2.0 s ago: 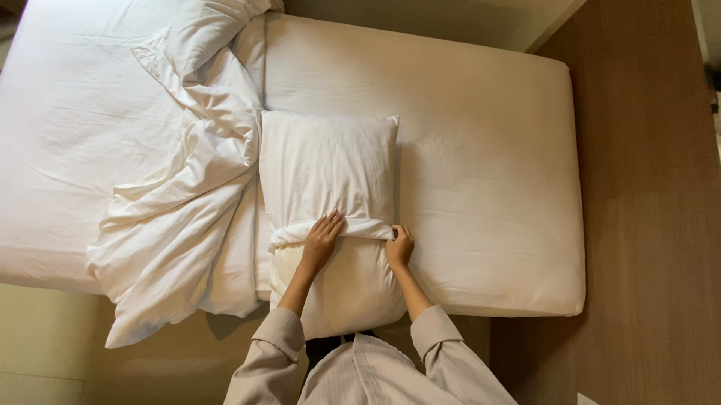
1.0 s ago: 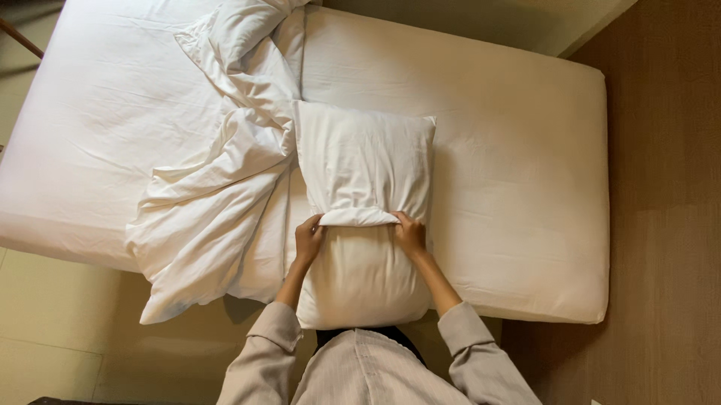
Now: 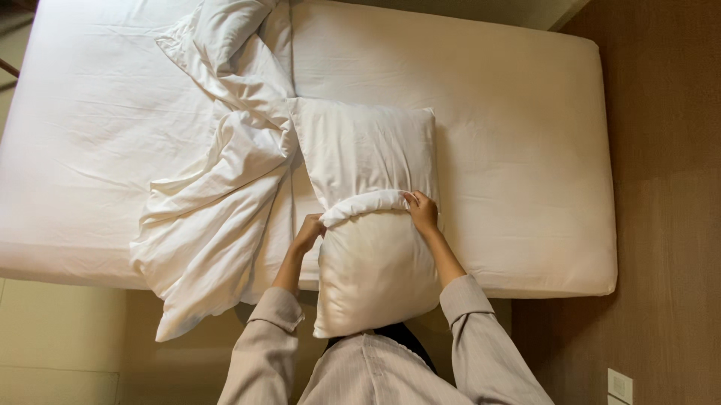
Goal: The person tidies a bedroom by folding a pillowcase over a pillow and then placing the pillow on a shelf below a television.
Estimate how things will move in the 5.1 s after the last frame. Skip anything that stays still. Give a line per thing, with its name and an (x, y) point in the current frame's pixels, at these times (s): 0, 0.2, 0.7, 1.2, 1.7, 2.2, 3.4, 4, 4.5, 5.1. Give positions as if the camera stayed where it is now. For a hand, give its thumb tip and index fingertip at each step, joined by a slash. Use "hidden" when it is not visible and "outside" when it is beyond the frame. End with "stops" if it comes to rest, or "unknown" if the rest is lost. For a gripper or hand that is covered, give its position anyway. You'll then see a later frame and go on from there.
cream pillow: (374, 245) (381, 245) (374, 243) (384, 237) (384, 235) (472, 227) (442, 269) (445, 258) (454, 260) (446, 247)
white pillowcase: (365, 155) (372, 155) (369, 158) (375, 156) (378, 156) (449, 127) (424, 171) (423, 175) (425, 173) (423, 167)
left hand: (333, 230)/(341, 224) (332, 230)/(345, 222) (404, 236)/(389, 196) (392, 231)/(376, 192) (396, 230)/(377, 190) (449, 210)/(423, 172) (410, 245)/(416, 224) (420, 224)/(414, 227) (412, 232)/(416, 221) (411, 230)/(400, 217)
right hand: (402, 190)/(404, 199) (418, 198)/(417, 199) (437, 226)/(437, 216) (429, 198)/(423, 199) (418, 237)/(428, 245) (493, 207)/(502, 215) (432, 238)/(427, 231) (424, 222)/(425, 218) (425, 232)/(425, 220) (420, 202)/(425, 207)

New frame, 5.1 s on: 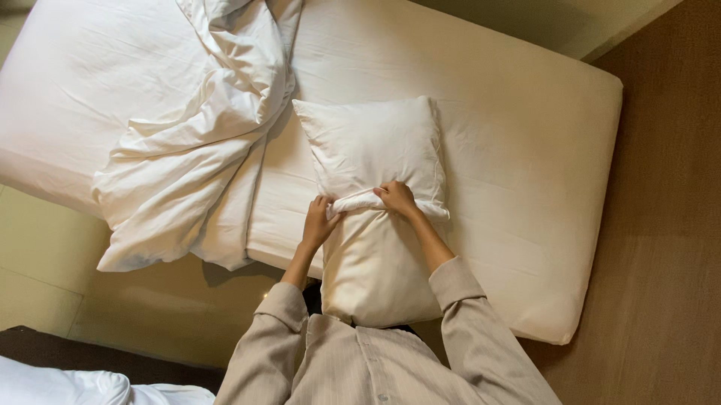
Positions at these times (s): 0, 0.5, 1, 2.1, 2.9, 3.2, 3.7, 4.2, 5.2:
cream pillow: (381, 242) (379, 233) (391, 237) (386, 230) (390, 231) (398, 233) (391, 229) (386, 225) (392, 218)
white pillowcase: (376, 155) (376, 147) (380, 148) (376, 144) (388, 144) (404, 149) (400, 149) (398, 147) (397, 142)
left hand: (349, 216)/(340, 200) (327, 200)/(340, 200) (393, 224)/(403, 198) (371, 204)/(374, 181) (369, 190)/(372, 184) (383, 190)/(379, 174) (345, 195)/(347, 189) (354, 162)/(350, 168) (386, 190)/(380, 160)
right hand: (367, 191)/(373, 198) (369, 188)/(375, 191) (438, 209)/(432, 198) (419, 200)/(431, 185) (441, 191)/(433, 187) (442, 178)/(442, 187) (393, 181)/(392, 171) (396, 162)/(401, 172) (437, 165)/(451, 176)

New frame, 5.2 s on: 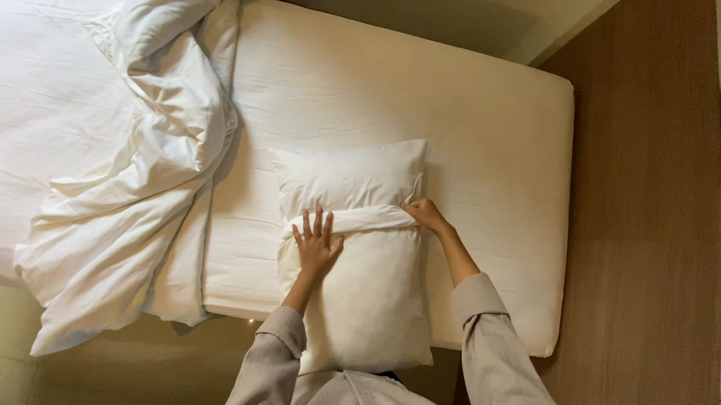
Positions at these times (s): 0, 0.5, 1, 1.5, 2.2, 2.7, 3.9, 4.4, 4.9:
cream pillow: (355, 270) (350, 279) (353, 276) (350, 271) (357, 261) (360, 256) (359, 262) (394, 259) (325, 295)
white pillowcase: (351, 188) (351, 192) (349, 185) (349, 181) (356, 175) (358, 171) (355, 173) (368, 149) (264, 219)
left hand: (346, 240)/(335, 211) (315, 229)/(321, 216) (332, 220)/(326, 207) (302, 219)/(309, 217) (352, 223)/(341, 198) (373, 228)/(353, 190) (364, 230)/(345, 191) (345, 228)/(328, 197) (254, 294)/(237, 260)
right hand: (396, 207)/(412, 218) (364, 228)/(352, 214) (361, 200)/(365, 208) (360, 196)/(360, 203) (415, 222)/(422, 210) (399, 211)/(411, 203) (406, 249)/(403, 260) (407, 242)/(414, 261) (275, 325)/(272, 304)

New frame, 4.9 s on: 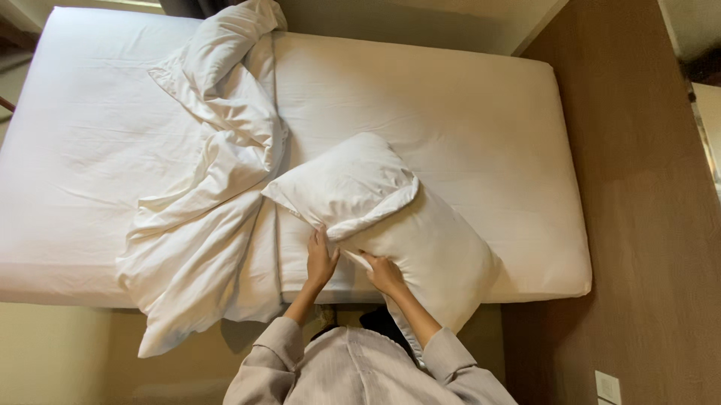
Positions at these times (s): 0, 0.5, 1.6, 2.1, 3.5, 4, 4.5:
cream pillow: (403, 240) (389, 244) (377, 233) (368, 234) (376, 221) (376, 217) (374, 215)
white pillowcase: (344, 186) (340, 190) (327, 184) (321, 183) (325, 172) stops
left hand: (343, 250)/(326, 222) (353, 242)/(347, 232) (318, 226)/(325, 223) (314, 242)/(306, 226) (343, 177)/(340, 190) (341, 182)/(338, 197) (338, 201)/(332, 187)
right hand: (365, 273)/(358, 258) (366, 232)/(357, 220) (340, 213)/(332, 209) (320, 203)/(330, 206) (362, 171)/(363, 171) (376, 153)/(376, 160) (367, 175)/(360, 167)

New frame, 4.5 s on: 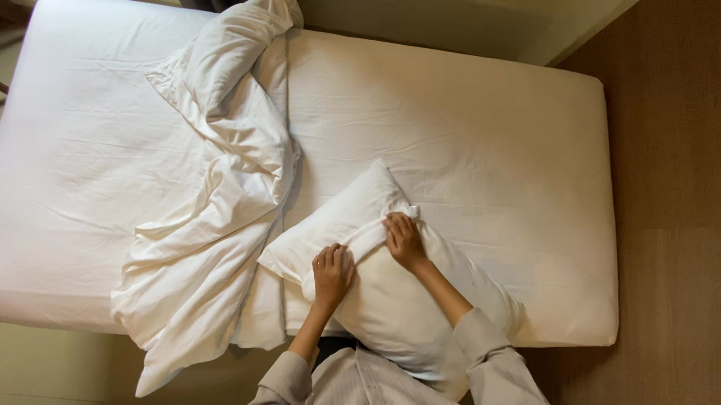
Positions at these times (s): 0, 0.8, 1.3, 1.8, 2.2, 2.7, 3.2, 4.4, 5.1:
cream pillow: (392, 281) (389, 289) (382, 293) (387, 293) (396, 296) (393, 295) (389, 297) (397, 261) (396, 266)
white pillowcase: (340, 227) (337, 231) (332, 231) (329, 230) (332, 229) (326, 234) (330, 227) (341, 208) (349, 206)
left hand: (352, 261)/(347, 246) (332, 276)/(326, 259) (314, 288)/(325, 263) (310, 289)/(299, 280) (313, 281)/(314, 271) (308, 296)/(292, 277) (348, 259)/(351, 234) (356, 221)/(358, 202) (318, 251)/(317, 234)
right hand: (386, 232)/(379, 221) (352, 235)/(354, 232) (348, 232)/(352, 230) (322, 299)/(311, 259) (345, 273)/(324, 243) (329, 287)/(323, 248) (382, 223)/(373, 209) (399, 192)/(400, 182) (359, 220)/(348, 210)

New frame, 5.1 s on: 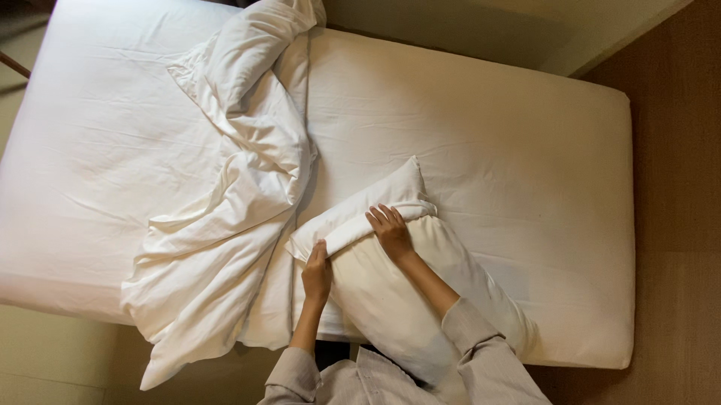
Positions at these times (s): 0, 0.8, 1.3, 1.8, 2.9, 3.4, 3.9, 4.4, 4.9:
cream pillow: (408, 277) (407, 290) (413, 303) (407, 297) (407, 273) (427, 285) (470, 297) (412, 289) (398, 286)
white pillowcase: (363, 211) (359, 216) (369, 224) (360, 217) (357, 204) (390, 197) (433, 197) (375, 208) (362, 211)
left hand: (328, 256)/(328, 238) (319, 269)/(312, 261) (317, 238)/(325, 246) (329, 248)/(320, 233) (354, 246)/(354, 211) (366, 252)/(363, 216) (409, 267)/(407, 239) (348, 268)/(342, 245) (339, 243)/(346, 243)
right hand: (372, 227)/(362, 216) (344, 240)/(339, 239) (341, 236)/(353, 240) (393, 224)/(386, 210) (398, 200)/(422, 193) (435, 237)/(444, 236) (406, 265)/(413, 246) (381, 253)/(368, 242) (355, 234)/(366, 234)

